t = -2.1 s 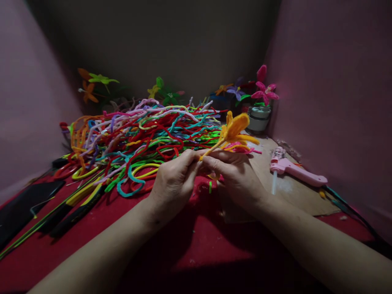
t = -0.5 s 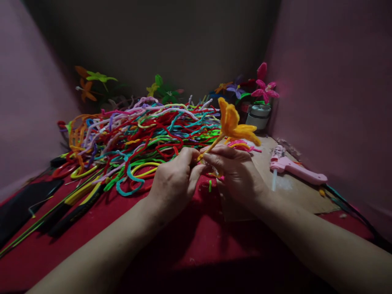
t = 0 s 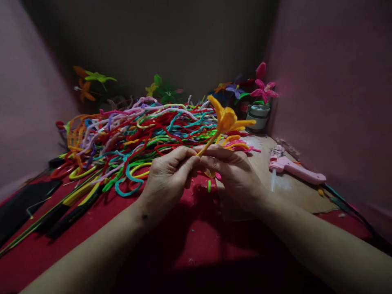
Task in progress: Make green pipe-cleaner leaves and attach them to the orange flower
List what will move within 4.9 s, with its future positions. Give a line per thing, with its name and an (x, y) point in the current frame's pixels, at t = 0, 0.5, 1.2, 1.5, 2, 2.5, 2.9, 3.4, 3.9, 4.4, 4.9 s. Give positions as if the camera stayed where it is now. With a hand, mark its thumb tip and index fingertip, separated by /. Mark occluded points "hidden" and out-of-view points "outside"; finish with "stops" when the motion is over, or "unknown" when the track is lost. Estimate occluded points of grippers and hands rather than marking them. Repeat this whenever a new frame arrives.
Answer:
orange pipe-cleaner flower: (223, 125) (222, 125) (225, 126) (223, 128) (226, 126) (231, 129) (227, 125) (230, 127) (223, 125) (231, 124) (227, 125)

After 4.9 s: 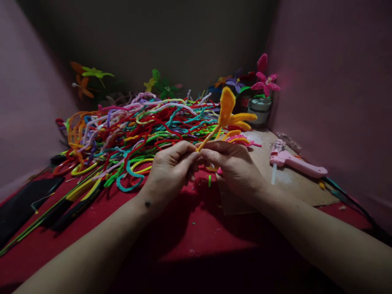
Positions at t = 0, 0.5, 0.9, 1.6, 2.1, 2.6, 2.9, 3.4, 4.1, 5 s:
orange pipe-cleaner flower: (226, 118) (225, 116) (232, 118) (225, 117) (228, 112) (233, 112) (236, 118) (231, 112) (238, 122) (234, 112)
left hand: (200, 155)/(202, 162) (203, 153)/(201, 161) (205, 158)/(206, 160) (204, 156)/(204, 160) (203, 154)/(202, 167) (207, 156)/(205, 168) (206, 158)/(205, 162) (207, 157)/(205, 163) (206, 161)/(203, 163) (207, 158)/(208, 168)
right hand: (204, 152)/(199, 154) (202, 152)/(198, 153) (206, 149)/(206, 149) (205, 152)/(201, 151) (202, 153)/(193, 145) (205, 148)/(201, 147) (203, 150)/(198, 152) (203, 152)/(195, 144) (204, 154)/(198, 157) (205, 149)/(202, 156)

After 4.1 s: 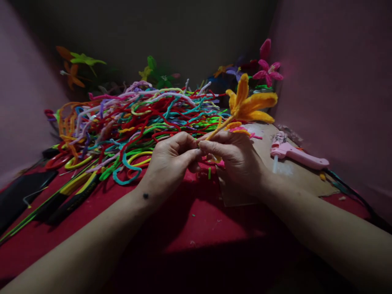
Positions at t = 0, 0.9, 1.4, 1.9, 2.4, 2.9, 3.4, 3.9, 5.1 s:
orange pipe-cleaner flower: (241, 109) (236, 97) (236, 105) (240, 100) (237, 103) (234, 104) (238, 105) (249, 104) (243, 104)

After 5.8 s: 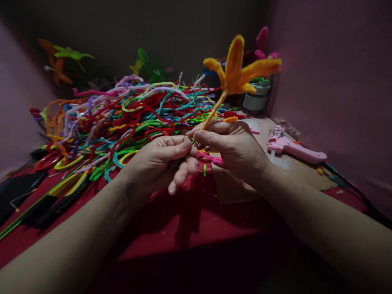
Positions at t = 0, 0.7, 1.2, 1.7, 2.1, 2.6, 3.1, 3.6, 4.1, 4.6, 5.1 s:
orange pipe-cleaner flower: (233, 82) (232, 93) (230, 78) (235, 82) (225, 82) (224, 73) (221, 81) (221, 88) (224, 90) (223, 100) (229, 108)
left hand: (197, 145)/(198, 156) (194, 145)/(193, 152) (199, 145)/(197, 153) (206, 152)/(201, 150) (202, 148)/(200, 155) (200, 146)/(203, 153) (198, 142)/(196, 152) (196, 142)/(196, 148) (194, 144)/(193, 149) (192, 144)/(188, 147) (192, 142)/(186, 144)
right hand: (196, 134)/(194, 146) (195, 137)/(195, 149) (195, 131)/(189, 142) (198, 132)/(199, 149) (197, 134)/(192, 151) (196, 131)/(186, 140) (198, 140)/(191, 145) (198, 138)/(192, 134) (193, 133)/(190, 134) (197, 139)/(193, 140) (191, 134)/(189, 137)

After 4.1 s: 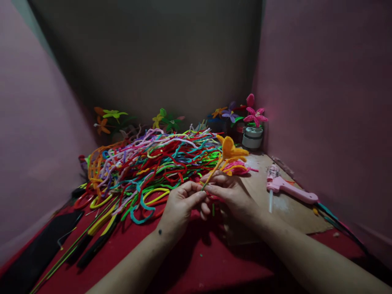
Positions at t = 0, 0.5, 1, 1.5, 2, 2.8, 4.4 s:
orange pipe-cleaner flower: (226, 154) (225, 157) (230, 164) (228, 160) (224, 156) (207, 150) (237, 161)
small yellow-green tape roll: hidden hidden hidden hidden hidden (198, 191) (217, 192)
left hand: (207, 193)/(205, 196) (204, 191)/(201, 193) (204, 190)/(200, 191) (205, 191)/(202, 193) (207, 193)/(207, 197) (194, 191)/(192, 192) (217, 199)/(215, 202)
right hand: (206, 187)/(203, 186) (208, 188)/(205, 189) (204, 187)/(203, 188) (209, 185)/(207, 187) (208, 184)/(210, 189) (219, 178)/(214, 176) (222, 200)/(217, 200)

